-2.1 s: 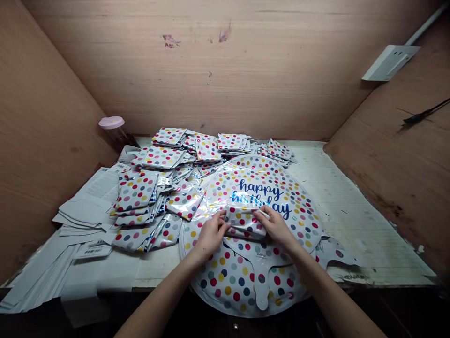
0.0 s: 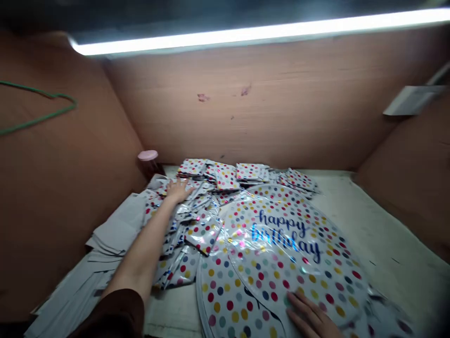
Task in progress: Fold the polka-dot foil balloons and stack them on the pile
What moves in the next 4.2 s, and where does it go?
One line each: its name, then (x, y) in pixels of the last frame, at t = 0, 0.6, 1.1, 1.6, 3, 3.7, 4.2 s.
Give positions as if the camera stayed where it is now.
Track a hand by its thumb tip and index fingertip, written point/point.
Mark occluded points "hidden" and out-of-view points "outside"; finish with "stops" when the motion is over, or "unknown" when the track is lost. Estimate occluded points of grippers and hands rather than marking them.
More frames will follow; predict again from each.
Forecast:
polka-dot foil birthday balloon: (283, 237) (293, 244) (292, 279) (284, 273) (283, 238) (284, 237) (284, 218)
left hand: (194, 186)/(187, 179) (248, 281)/(259, 260) outside outside (258, 273)/(263, 246) (223, 219)/(227, 217) (247, 206)/(245, 197)
right hand: (298, 330)/(284, 306) (306, 320)/(286, 302) outside (292, 304)/(299, 307) (340, 270)/(337, 262) (351, 256)/(343, 257) (322, 222)/(326, 222)

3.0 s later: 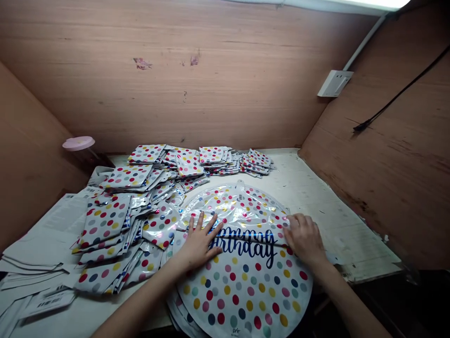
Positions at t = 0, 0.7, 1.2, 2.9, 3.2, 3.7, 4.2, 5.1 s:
polka-dot foil birthday balloon: (239, 214) (239, 213) (241, 196) (227, 225) (225, 226) (224, 232) (219, 233) (211, 242)
left hand: (222, 249)/(226, 225) (187, 207)/(192, 205) (211, 191)/(208, 183) (211, 245)/(217, 242) (211, 238)/(204, 225) (220, 253)/(217, 242) (227, 260)/(221, 229) (201, 252)/(199, 242)
right hand: (285, 229)/(284, 224) (293, 217)/(288, 219) (276, 195)/(279, 194) (242, 241)/(238, 248) (232, 221)/(230, 216) (207, 221)/(206, 205) (232, 261)/(222, 253) (214, 251)/(208, 234)

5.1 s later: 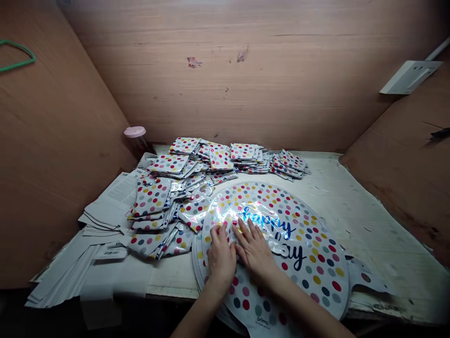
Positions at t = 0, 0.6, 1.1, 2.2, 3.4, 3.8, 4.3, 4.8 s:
polka-dot foil birthday balloon: (236, 235) (189, 192) hidden hidden hidden hidden hidden hidden
polka-dot foil birthday balloon: (276, 244) (276, 244) (264, 237) (262, 226) (267, 209) (258, 206) stops
left hand: (228, 241)/(226, 231) (175, 195)/(176, 197) (214, 203)/(214, 192) (225, 251)/(221, 221) (209, 217)/(222, 209) (206, 209)/(213, 209) (210, 218)/(213, 218) (209, 201)/(210, 202)
right hand: (241, 243)/(236, 226) (259, 293)/(250, 263) (275, 322)/(270, 323) (280, 219)/(271, 200) (326, 223)/(322, 230) (320, 240)/(306, 231) (320, 233)/(311, 231) (312, 204)/(309, 207)

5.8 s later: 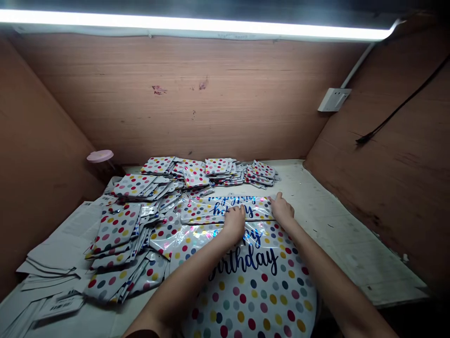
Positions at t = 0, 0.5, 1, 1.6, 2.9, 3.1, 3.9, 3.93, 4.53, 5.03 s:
polka-dot foil birthday balloon: (229, 209) (226, 145) (250, 254) (232, 231) (226, 281) (226, 273) (211, 253) (211, 253) (122, 219) (122, 216)
polka-dot foil birthday balloon: (245, 263) (245, 263) (245, 263) (245, 263) (245, 263) (245, 263) (245, 263) (245, 263) (245, 263) (225, 252)
left hand: (243, 224)/(243, 208) (214, 136)/(211, 138) (231, 246)/(241, 246) (215, 248)/(211, 237) (204, 297)/(214, 301) (205, 290)/(210, 288) (205, 252)/(200, 251) (206, 252)/(201, 251) (106, 222)/(100, 221) outside/(235, 300)
right hand: (272, 200)/(274, 198) (236, 229)/(240, 208) unknown

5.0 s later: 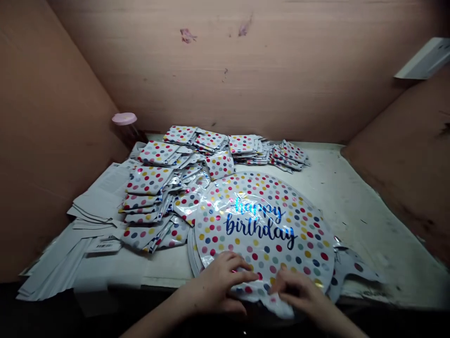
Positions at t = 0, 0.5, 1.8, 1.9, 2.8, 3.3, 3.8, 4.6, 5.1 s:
polka-dot foil birthday balloon: (260, 230) (259, 228) (252, 202) (252, 202) (249, 205) (250, 202) (247, 198) (288, 132) (280, 110)
left hand: (247, 305)/(257, 272) (249, 291)/(258, 293) (229, 317)/(239, 290) (221, 261)/(213, 227) (210, 201)/(206, 191) (243, 233)/(245, 207) (202, 203)/(212, 200) (125, 34)/(163, 56) (139, 17)/(166, 43)
right hand: (276, 292)/(276, 299) (279, 276)/(287, 274) (261, 180)/(264, 181) (262, 183)/(266, 186) (298, 207)/(298, 216) (288, 233)/(279, 222) (311, 224)/(302, 221) unknown

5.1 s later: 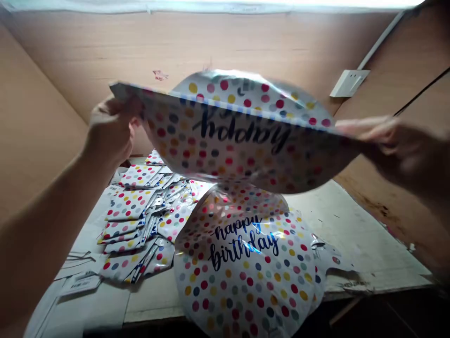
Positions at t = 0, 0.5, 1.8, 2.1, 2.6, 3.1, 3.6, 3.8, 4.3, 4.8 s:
polka-dot foil birthday balloon: (245, 133) (233, 201) (239, 242) (239, 240) (249, 267) (239, 229) (225, 231) (226, 225) (224, 231) (236, 255)
left hand: (115, 86)/(140, 96) (128, 209)/(139, 205) (209, 244)/(204, 228) (255, 273)/(248, 238) (246, 275)/(260, 274) (218, 242)/(215, 229) (213, 245)/(211, 229) (233, 239)/(237, 223) (232, 262)/(234, 221) (218, 266)/(226, 258)

